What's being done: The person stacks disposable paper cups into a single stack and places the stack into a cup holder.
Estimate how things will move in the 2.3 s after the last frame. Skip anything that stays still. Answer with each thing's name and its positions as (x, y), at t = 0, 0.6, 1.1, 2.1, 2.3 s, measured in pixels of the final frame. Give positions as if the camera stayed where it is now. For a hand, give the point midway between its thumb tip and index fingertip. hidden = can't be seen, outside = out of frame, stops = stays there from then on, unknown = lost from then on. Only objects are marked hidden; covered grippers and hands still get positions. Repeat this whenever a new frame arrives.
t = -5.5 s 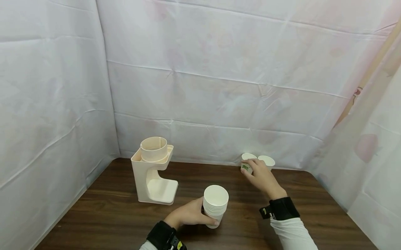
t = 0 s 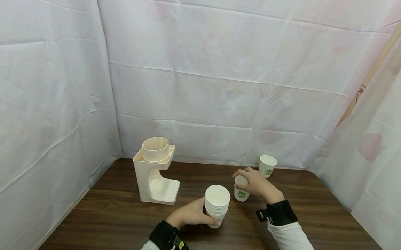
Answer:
right hand: (234, 183) (233, 186) (234, 185) (236, 178) (237, 175)

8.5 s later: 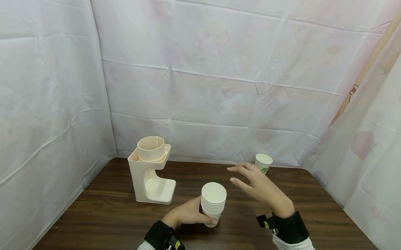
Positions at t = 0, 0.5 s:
right hand: (230, 177) (237, 171)

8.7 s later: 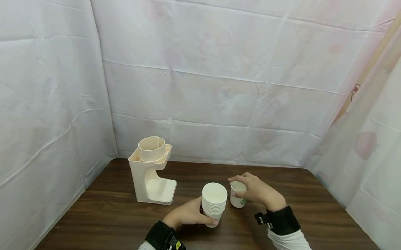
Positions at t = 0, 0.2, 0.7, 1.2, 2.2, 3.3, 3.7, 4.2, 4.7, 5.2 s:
white paper cup with green print: (238, 194) (238, 192) (237, 182) (238, 172) (224, 176) (216, 187) (214, 192) stops
right hand: (231, 190) (230, 185) (231, 175) (235, 170) (222, 178) (210, 190) (206, 197) stops

